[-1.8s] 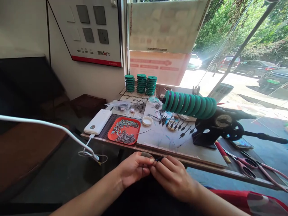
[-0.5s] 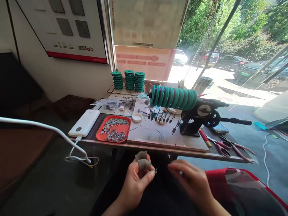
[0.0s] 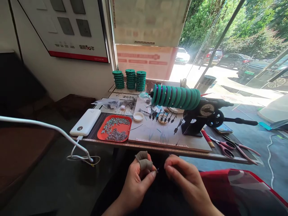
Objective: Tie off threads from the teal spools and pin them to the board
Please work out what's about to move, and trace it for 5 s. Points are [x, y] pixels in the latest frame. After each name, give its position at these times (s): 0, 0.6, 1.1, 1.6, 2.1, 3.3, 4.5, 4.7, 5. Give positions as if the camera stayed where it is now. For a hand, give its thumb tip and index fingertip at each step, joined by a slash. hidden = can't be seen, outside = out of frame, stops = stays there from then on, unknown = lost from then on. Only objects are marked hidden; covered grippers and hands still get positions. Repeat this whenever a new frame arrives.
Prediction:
thread rig with black weight and swivel: [158, 170] [159, 171] [158, 170] [159, 170] [155, 170] [155, 169] [159, 168] [157, 169] [157, 164]
left hand: [156, 173]/[157, 173] [157, 174]/[157, 174] [157, 171]/[158, 173] [154, 179]/[157, 174] [154, 180]/[156, 175] [155, 172]/[156, 168] [162, 165]/[159, 170] [161, 162]/[159, 166] [159, 160]/[156, 165]
right hand: [166, 166]/[167, 173] [165, 169]/[164, 176] [161, 172]/[159, 173] [160, 166]/[160, 170] [156, 170]/[155, 175] [154, 173]/[152, 180] [167, 165]/[168, 167] [157, 174]/[155, 177] [163, 164]/[161, 166]

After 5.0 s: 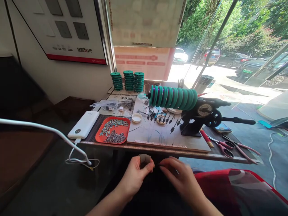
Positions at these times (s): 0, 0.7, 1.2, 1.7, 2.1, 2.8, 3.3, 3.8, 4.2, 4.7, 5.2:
thread rig with black weight and swivel: [156, 166] [155, 155] [157, 159] [143, 120] [151, 145] [152, 150] [145, 161] [159, 164] [158, 169] [162, 175] [159, 169]
left hand: [157, 162]/[154, 167] [153, 157]/[153, 161] [157, 159]/[155, 163] [146, 118]/[144, 121] [144, 140]/[146, 142] [148, 148]/[149, 148] [151, 149]/[151, 156] [157, 163]/[159, 168] [156, 167]/[158, 173] [161, 172]/[162, 178] [159, 170]/[161, 180]
right hand: [162, 166]/[160, 168] [160, 149]/[160, 158] [199, 124]/[200, 131] [131, 141]/[129, 139] [161, 147]/[161, 146] [154, 156]/[153, 157] [168, 168]/[170, 172] [172, 163]/[162, 156] [169, 164]/[162, 153] [215, 173]/[225, 188] [175, 160]/[170, 159]

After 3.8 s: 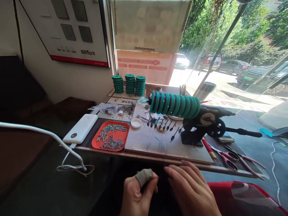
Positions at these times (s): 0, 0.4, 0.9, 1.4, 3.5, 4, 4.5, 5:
pink-handled pliers: [241, 158] [241, 158] [241, 158] [241, 158] [159, 214] outside outside [148, 208]
thread rig with black weight and swivel: [158, 178] [156, 185] [161, 194] [159, 184] [133, 213] outside [136, 203] [133, 208]
left hand: [156, 177]/[158, 183] [155, 182]/[157, 189] [160, 191]/[162, 198] [158, 186]/[160, 198] [128, 215]/[132, 215] outside [129, 204]/outside outside
right hand: [172, 178]/[162, 170] [170, 179]/[162, 166] [222, 198]/[233, 215] [176, 175]/[171, 174] [172, 205]/[165, 209] outside unknown

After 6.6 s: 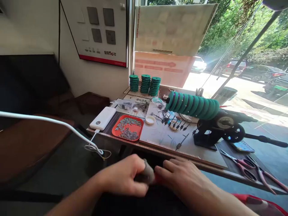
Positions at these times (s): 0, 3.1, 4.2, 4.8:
pink-handled scissors: [241, 164] [174, 194] [167, 189] [167, 193]
red tool with wooden end: [158, 178] [221, 152] stops
left hand: [148, 190]/[145, 193] [153, 170]/[151, 174] [153, 171]/[153, 175] [154, 171]/[154, 176]
right hand: [161, 179]/[154, 176] [179, 206]/[176, 190] [171, 198]/[176, 202] [166, 204]/[171, 208]

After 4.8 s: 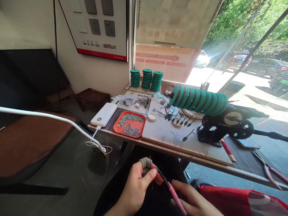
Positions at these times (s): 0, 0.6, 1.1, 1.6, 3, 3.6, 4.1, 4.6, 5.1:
pink-handled scissors: [171, 188] [206, 167] [228, 153] hidden [243, 156] stops
thread rig with black weight and swivel: [154, 168] [156, 171] [155, 169] [158, 169] [201, 130] [190, 133] stops
left hand: [158, 167]/[158, 172] [157, 169]/[156, 168] [159, 169]/[156, 159] [163, 172]/[163, 163] [197, 163]/[194, 145] [154, 174]/[152, 176] [139, 126]/[136, 128] [136, 125]/[137, 126] [137, 147]/[136, 146]

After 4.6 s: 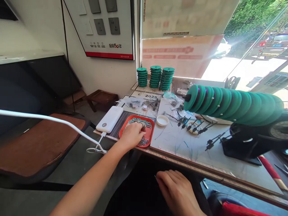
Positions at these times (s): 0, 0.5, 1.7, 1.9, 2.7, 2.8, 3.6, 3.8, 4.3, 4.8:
small metal swivel: hidden [143, 162] [154, 179] [156, 178] hidden hidden hidden hidden hidden hidden
left hand: [143, 132]/[144, 133] [145, 162]/[143, 160] [150, 178]/[148, 164] [154, 180]/[156, 168] [151, 166]/[165, 149] [153, 167]/[166, 149] [151, 164]/[166, 149] [151, 161]/[166, 147] [152, 159]/[163, 147] [161, 160]/[170, 144]
right hand: [163, 176]/[158, 181] [158, 184]/[155, 188] [159, 181]/[159, 186] [160, 183]/[158, 186] [177, 150]/[178, 156] [178, 150]/[179, 156] [201, 156]/[199, 162] [206, 157]/[204, 163] [211, 156]/[210, 166] [213, 157]/[209, 164]

